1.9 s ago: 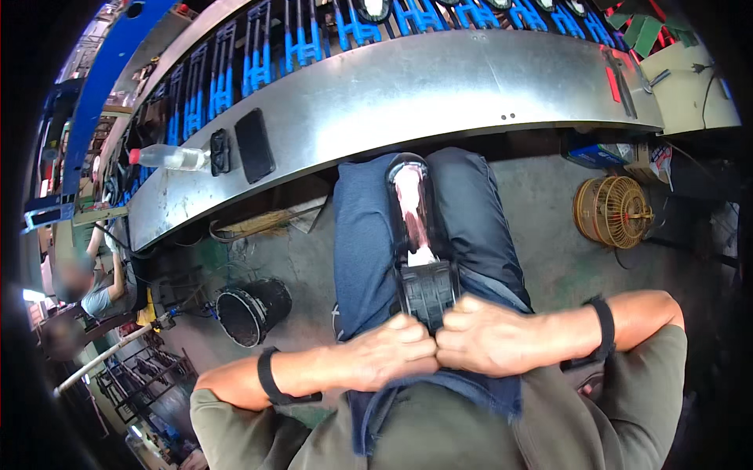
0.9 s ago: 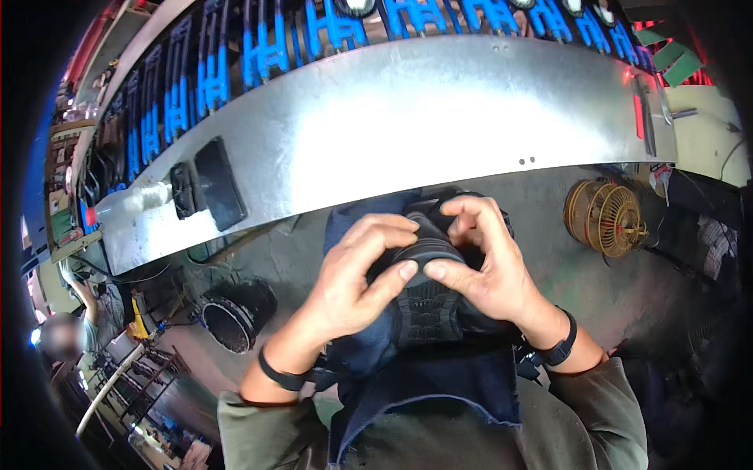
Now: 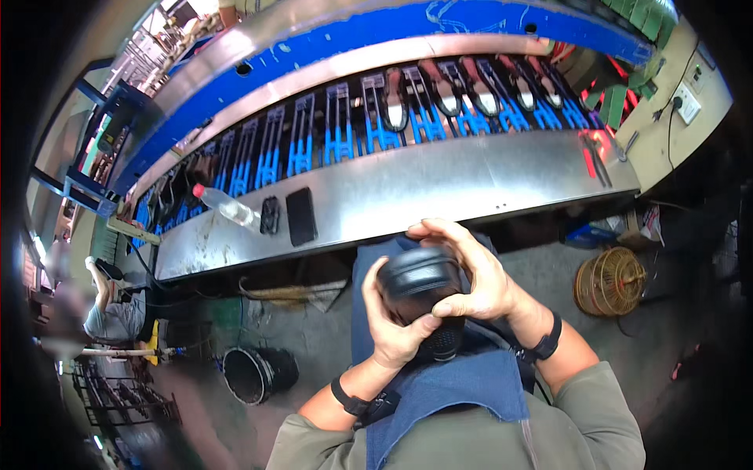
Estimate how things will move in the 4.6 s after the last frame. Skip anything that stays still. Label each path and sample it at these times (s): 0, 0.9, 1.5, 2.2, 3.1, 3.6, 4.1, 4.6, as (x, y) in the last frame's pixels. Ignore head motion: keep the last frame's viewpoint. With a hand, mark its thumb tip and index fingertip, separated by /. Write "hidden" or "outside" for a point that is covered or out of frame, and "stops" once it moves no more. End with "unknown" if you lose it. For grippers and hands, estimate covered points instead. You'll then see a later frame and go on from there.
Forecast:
black shoe on green last: (420, 288) (409, 272) (403, 161) (289, 143) stops
black shoe upper on green last: (395, 100) (395, 100) (395, 100) (459, 167) (501, 281) (499, 305) (473, 292) (460, 342)
black rubber sole: hidden hidden hidden outside (384, 292) (385, 316) (400, 308) (424, 302)
left hand: (440, 312)/(385, 252) (375, 247)/(388, 238) (412, 178)/(387, 168) (423, 110)/(430, 83) (441, 341)/(432, 336) (347, 266)/(377, 249) (346, 250)/(395, 247) (409, 280)/(447, 274)
right hand: (430, 306)/(423, 225) (478, 282)/(470, 258) (455, 133)/(449, 139) (483, 188)/(477, 158) (499, 231)/(498, 210) (526, 286)/(489, 293) (504, 266)/(456, 279) (494, 335)/(452, 327)

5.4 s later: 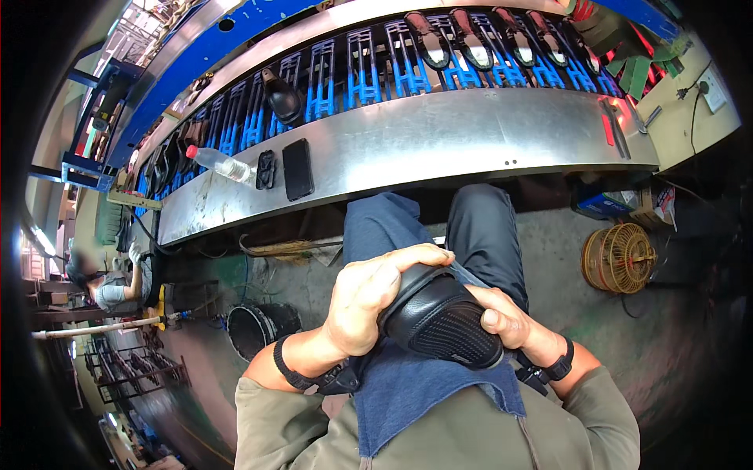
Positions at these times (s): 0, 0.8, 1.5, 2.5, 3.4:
black shoe upper on green last: (445, 323) (461, 320) (526, 285) (516, 279) (370, 312)
black rubber sole: (409, 288) (415, 302) (471, 248) (474, 254) (395, 266)
left hand: (384, 287)/(438, 259) (427, 338)/(433, 262) (485, 323)/(467, 214) (484, 311)/(460, 207) (331, 277)/(392, 243)
right hand: (484, 319)/(445, 304) (485, 313)/(448, 309) (525, 267)/(475, 255) (520, 253)/(473, 252) (405, 282)/(378, 236)

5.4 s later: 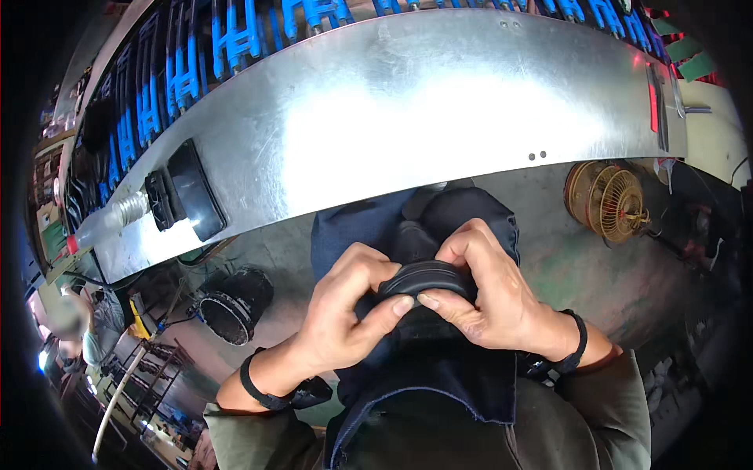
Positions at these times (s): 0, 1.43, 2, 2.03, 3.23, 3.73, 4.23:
black shoe upper on green last: (419, 249) (465, 360) (247, 67) (220, 58) hidden hidden hidden
black rubber sole: (428, 294) (485, 338) (292, 82) (262, 68) hidden hidden hidden
black shoe upper on green last: outside outside outside outside (568, 99) (570, 93) outside
left hand: (409, 302)/(398, 278) (397, 357)/(400, 304) (251, 78)/(243, 79) (214, 48)/(212, 56) unknown
right hand: (427, 298)/(449, 255) (542, 388)/(542, 344) (416, 1)/outside outside (517, 134)/(551, 107) (532, 115)/(557, 84) (522, 388)/(537, 346)

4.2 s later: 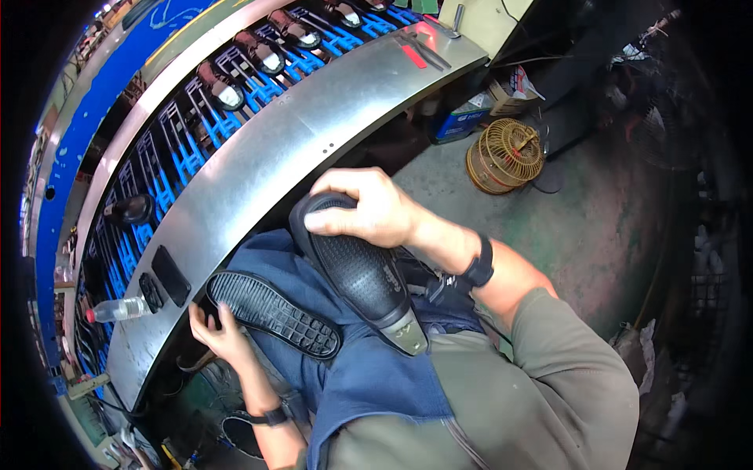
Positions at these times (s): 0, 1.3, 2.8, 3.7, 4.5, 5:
black shoe upper on green last: (359, 270) (303, 384) (375, 290) (255, 376) (292, 360) (272, 279)
black rubber sole: (274, 314) (262, 357) (297, 268) (258, 314) (220, 311) (289, 253)
left hand: (227, 300)/(215, 294) (222, 378)/(278, 300) (331, 324)/(272, 258) (223, 352)/(240, 293) (212, 317)/(204, 279) (233, 276)/(259, 271)
right hand: (313, 219)/(312, 196) (369, 322)/(328, 317) (375, 246)/(333, 275) (270, 336)/(240, 279) (256, 332)/(236, 291) (309, 346)/(249, 349)

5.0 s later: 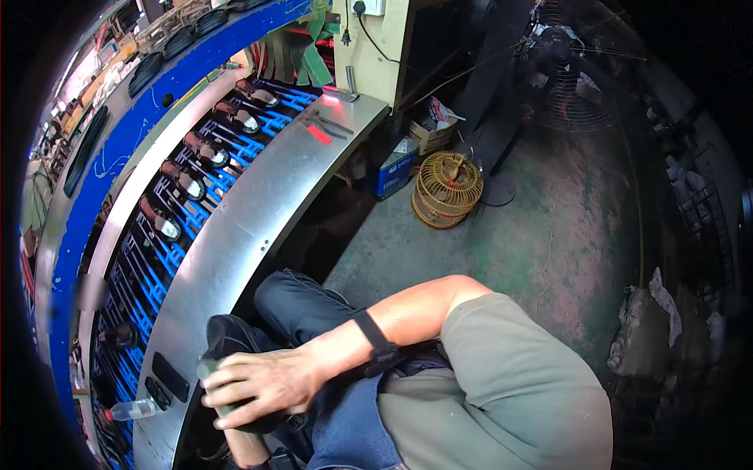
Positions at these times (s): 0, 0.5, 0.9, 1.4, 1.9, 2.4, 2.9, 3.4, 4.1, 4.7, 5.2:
black shoe upper on green last: (241, 364) (265, 368) (262, 344) (231, 323) (227, 315) (209, 372) (237, 378) (275, 319) (132, 312) (121, 329) (121, 329)
black rubber sole: (249, 341) (270, 362) (300, 366) (255, 340) (252, 335) (245, 387) (205, 340) (308, 325) (144, 316) (132, 336) (132, 336)
black shoe upper on green last: (159, 219) (159, 219) (159, 219) (159, 219) (159, 219) (159, 219) (159, 219) (159, 219) (162, 229) (226, 243) (300, 331)
black rubber sole: (86, 150) (86, 150) (86, 150) (86, 150) (86, 150) (86, 150) (86, 150) (86, 150) (86, 150) (39, 203) (253, 378)
left hand: (216, 367)/(236, 360) (208, 338)/(218, 328) (313, 404)/(312, 391) (243, 344)/(230, 336) (232, 334)/(227, 324) (210, 370)/(219, 333) (219, 354)/(211, 338) (319, 349)/(279, 317) (147, 312)/(129, 310) (69, 218)/(62, 222) (291, 387)/(282, 385)
right hand: (276, 410)/(222, 415) (212, 321)/(220, 325) (325, 379)/(317, 370) (242, 333)/(236, 315) (247, 326)/(239, 305) (227, 356)/(220, 354) (234, 356)/(210, 323) (289, 260)/(291, 279) (173, 239)/(165, 219) (268, 262)/(259, 223) (241, 303)/(238, 287)

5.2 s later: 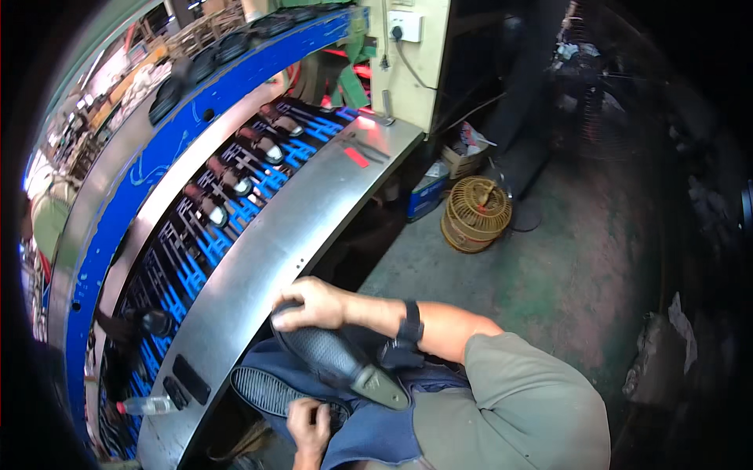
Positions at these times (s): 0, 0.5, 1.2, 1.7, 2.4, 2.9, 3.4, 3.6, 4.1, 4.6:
black shoe upper on green last: (335, 356) (340, 355) (276, 446) (249, 445) (248, 443) (265, 427) (282, 394) (271, 395) (287, 398) (247, 411)
black rubber sole: (282, 396) (276, 416) (278, 422) (278, 427) (282, 430) (296, 409) (301, 357) (301, 360) (308, 355) (259, 363)
left hand: (317, 405)/(308, 402) (209, 393)/(223, 393) (219, 423)/(256, 399) (229, 435)/(264, 405) (264, 453)/(263, 411) (309, 427)/(238, 403) (306, 410)/(257, 361) (295, 408)/(250, 358) (294, 400)/(258, 364) (241, 399)/(231, 381)
right hand: (277, 327)/(274, 311) (355, 334)/(337, 356) (328, 407)/(317, 413) (328, 410)/(325, 413) (332, 409)/(328, 417) (334, 388)/(328, 404) (343, 339)/(315, 359) (342, 341)/(311, 365) (345, 348)/(317, 371) (294, 425)/(277, 378)

